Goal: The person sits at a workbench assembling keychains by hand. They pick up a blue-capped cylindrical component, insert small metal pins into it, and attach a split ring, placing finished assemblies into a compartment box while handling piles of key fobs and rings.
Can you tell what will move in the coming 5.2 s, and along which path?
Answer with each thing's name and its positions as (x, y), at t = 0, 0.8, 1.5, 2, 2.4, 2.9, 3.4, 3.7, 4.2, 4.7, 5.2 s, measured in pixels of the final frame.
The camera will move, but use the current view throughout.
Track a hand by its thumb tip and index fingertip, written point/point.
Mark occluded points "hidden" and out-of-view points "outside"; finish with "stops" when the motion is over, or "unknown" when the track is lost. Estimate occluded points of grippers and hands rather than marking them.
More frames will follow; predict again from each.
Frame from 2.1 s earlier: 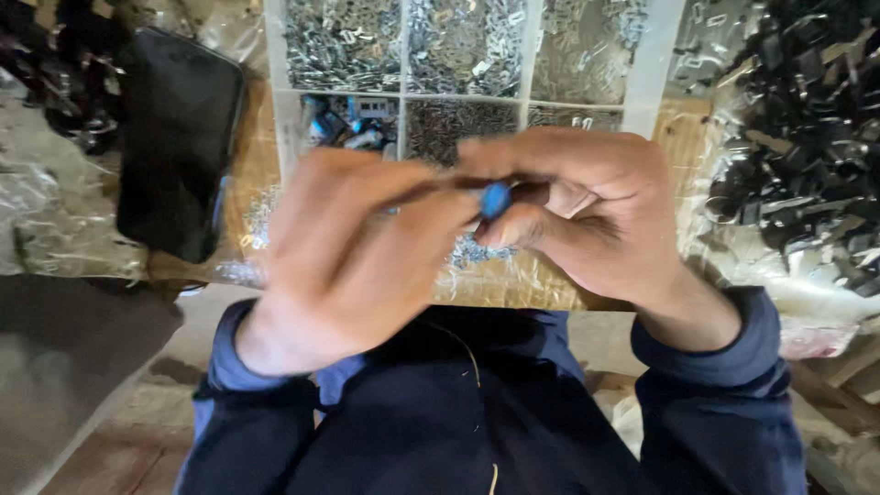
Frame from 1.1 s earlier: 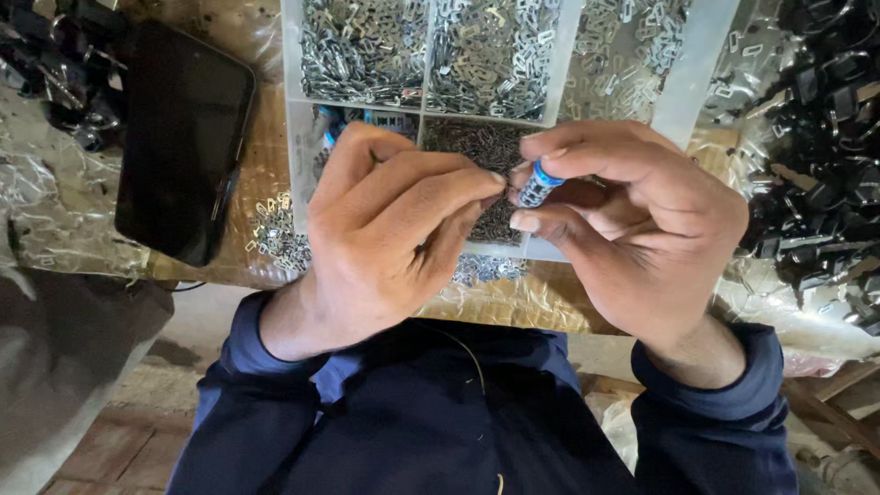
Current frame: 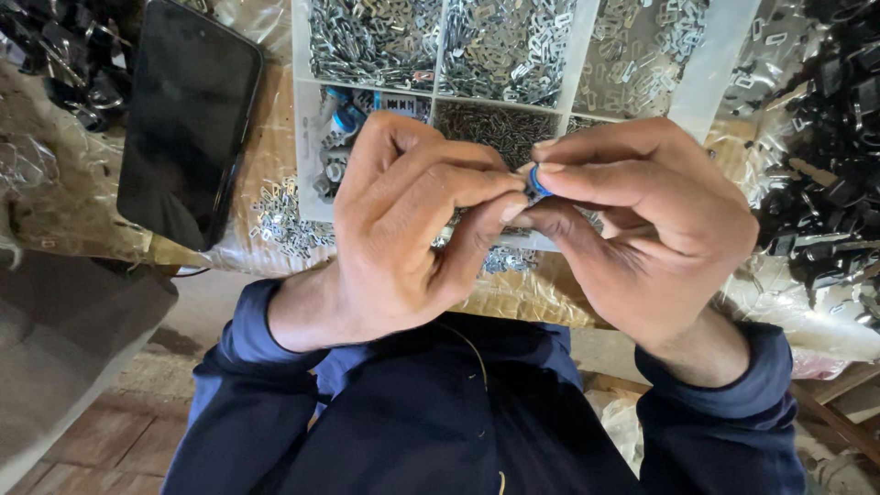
blue-capped lock cylinder: (536, 186) (546, 169) (528, 186) (522, 178) (569, 147) (542, 192) (531, 191) (562, 152) (547, 168) (530, 193) (512, 170)
left hand: (518, 193)/(503, 181) (514, 195)/(506, 174) (507, 209)/(500, 190) (501, 211)/(496, 194) (519, 182)/(498, 167) (508, 196)/(502, 183) (504, 204)/(493, 194) (495, 189)/(501, 170) (491, 190)/(500, 167) (497, 198)/(487, 175) (474, 172)/(470, 150)
right hand: (537, 194)/(554, 170) (548, 179)/(567, 136) (541, 190)/(543, 170) (534, 192)/(531, 176) (544, 172)/(576, 111) (538, 197)/(556, 165) (531, 195)/(539, 163) (553, 179)/(588, 120) (543, 190)/(570, 144) (534, 200)/(544, 163) (520, 187)/(523, 145)

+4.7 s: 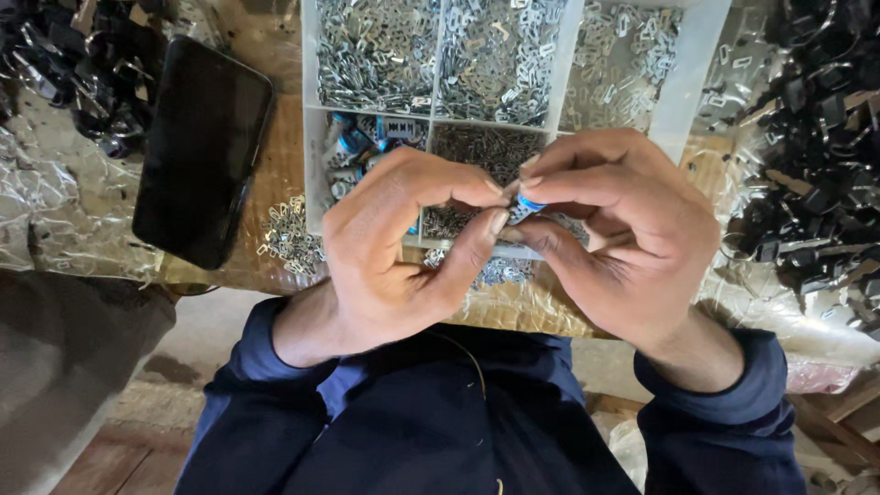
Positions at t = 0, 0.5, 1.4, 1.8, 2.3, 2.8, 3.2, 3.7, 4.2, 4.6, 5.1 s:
blue-capped lock cylinder: (524, 206) (507, 186) (510, 170) (513, 164) (510, 162) (506, 165) (501, 149) (503, 159) (505, 168) stops
left hand: (492, 211)/(482, 190) (470, 189)/(466, 168) (478, 184)/(487, 163) (473, 191)/(484, 163) (456, 181)/(476, 144) (492, 187)/(482, 159) (493, 169)/(477, 145) (495, 177)/(480, 151) (496, 196)/(483, 177) (493, 186)/(481, 166) (495, 187)/(485, 166)
right hand: (528, 213)/(535, 178) (515, 202)/(516, 162) (507, 196)/(514, 148) (509, 196)/(516, 142) (506, 191)/(512, 138) (509, 191)/(516, 158) outside (570, 158)/(574, 41) (523, 174)/(511, 143) outside (536, 164)/(530, 97)

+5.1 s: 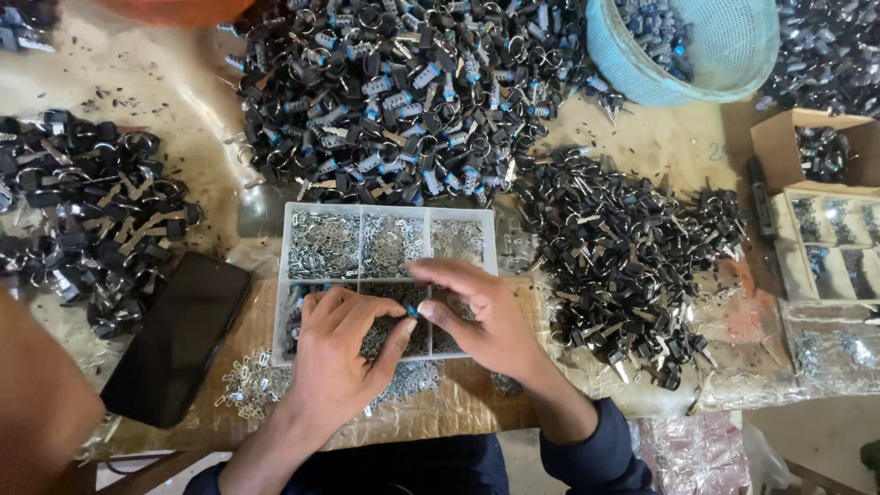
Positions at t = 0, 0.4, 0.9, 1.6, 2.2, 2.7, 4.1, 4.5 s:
blue-capped lock cylinder: (411, 312) (413, 319) (439, 288) (426, 306) (438, 324) (419, 332) (521, 480) (513, 467)
right hand: (429, 309)/(415, 268) (425, 328)/(411, 303) (452, 289)/(436, 264) (422, 330)/(419, 286) (439, 339)/(440, 310) (426, 349)/(425, 322) outside/(535, 469) outside/(528, 456)

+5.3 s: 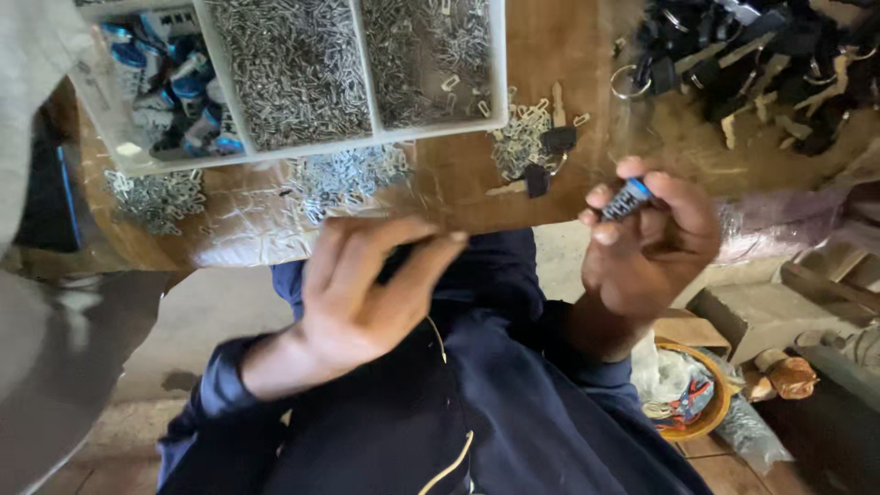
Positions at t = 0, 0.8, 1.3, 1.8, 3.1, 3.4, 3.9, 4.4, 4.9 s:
blue-capped lock cylinder: (626, 199) (554, 285) (525, 294) (457, 277) (440, 278) (435, 291) (466, 303) (514, 282) (458, 275)
left hand: (425, 251)/(447, 227) (476, 242)/(477, 178) (437, 256)/(456, 216) (423, 280)/(413, 266) (415, 287)/(404, 274) (418, 311)/(432, 294) (454, 305)/(455, 256) (427, 260)/(436, 244) (423, 304)/(426, 281)
right hand: (602, 219)/(654, 185) (536, 310)/(570, 273) (511, 318)/(537, 273) (452, 305)/(458, 260) (442, 307)/(446, 264) (450, 322)/(445, 288) (472, 331)/(474, 291) (512, 306)/(527, 259) (454, 304)/(460, 261)

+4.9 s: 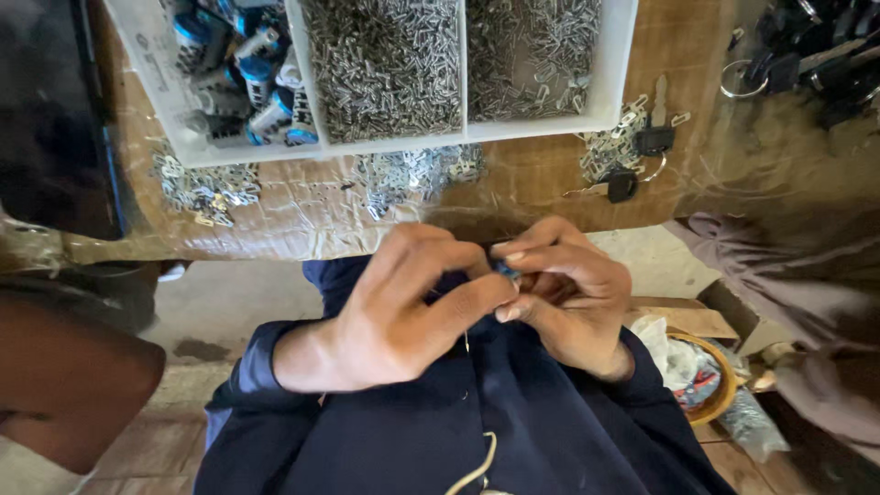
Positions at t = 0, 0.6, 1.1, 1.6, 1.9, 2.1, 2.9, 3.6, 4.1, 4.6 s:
blue-capped lock cylinder: (506, 274) (544, 306) (606, 283) (531, 286) (504, 278) (472, 295) (496, 283) (481, 281) (444, 346) (533, 293)
left hand: (473, 304)/(484, 284) (536, 313)/(524, 272) (518, 240)/(516, 174) (457, 282)/(460, 276) (485, 303)/(484, 289) (449, 322)/(470, 312) (414, 281)/(394, 278) (445, 318)/(459, 304) (431, 368)/(431, 326) (442, 251)/(444, 213)
right hand: (501, 303)/(510, 259) (547, 329)/(564, 284) (598, 311)/(617, 266) (527, 314)/(544, 262) (501, 312)/(507, 263) (481, 322)/(476, 285) (496, 310)/(503, 253) (481, 312)/(486, 264) (455, 365)/(448, 329) (525, 317)/(540, 273)

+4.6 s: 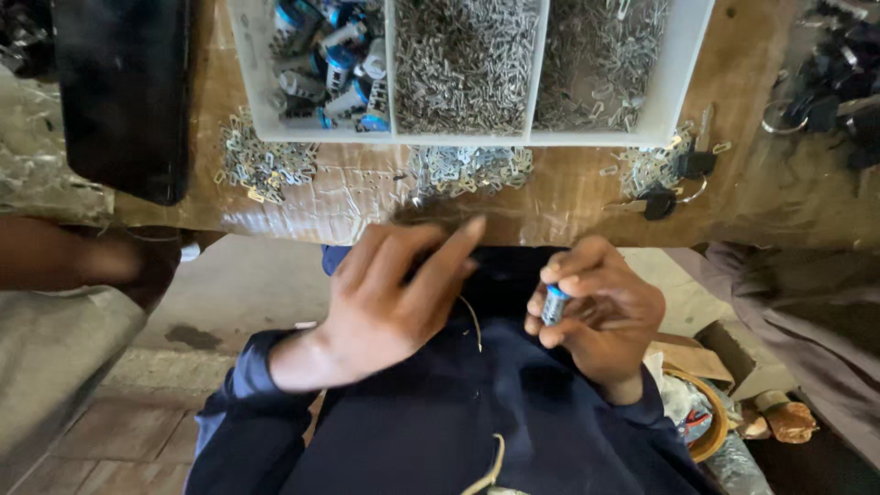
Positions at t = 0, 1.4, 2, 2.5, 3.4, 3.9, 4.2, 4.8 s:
blue-capped lock cylinder: (554, 304) (517, 283) (702, 280) (589, 205) hidden hidden hidden hidden
pair of black-headed keys on a ring: (678, 183) (678, 183) (677, 187) (332, 207) hidden hidden hidden hidden
left hand: (471, 254)/(480, 216) (499, 295)/(506, 284) (593, 230)/(613, 191) (414, 215)/(403, 144) unknown
right hand: (544, 327)/(563, 285) (513, 317)/(529, 269) (709, 300)/(723, 276) (594, 213)/(596, 180) (424, 225)/(424, 149) (401, 151)/(381, 121) (384, 109)/(368, 68) (583, 8)/outside

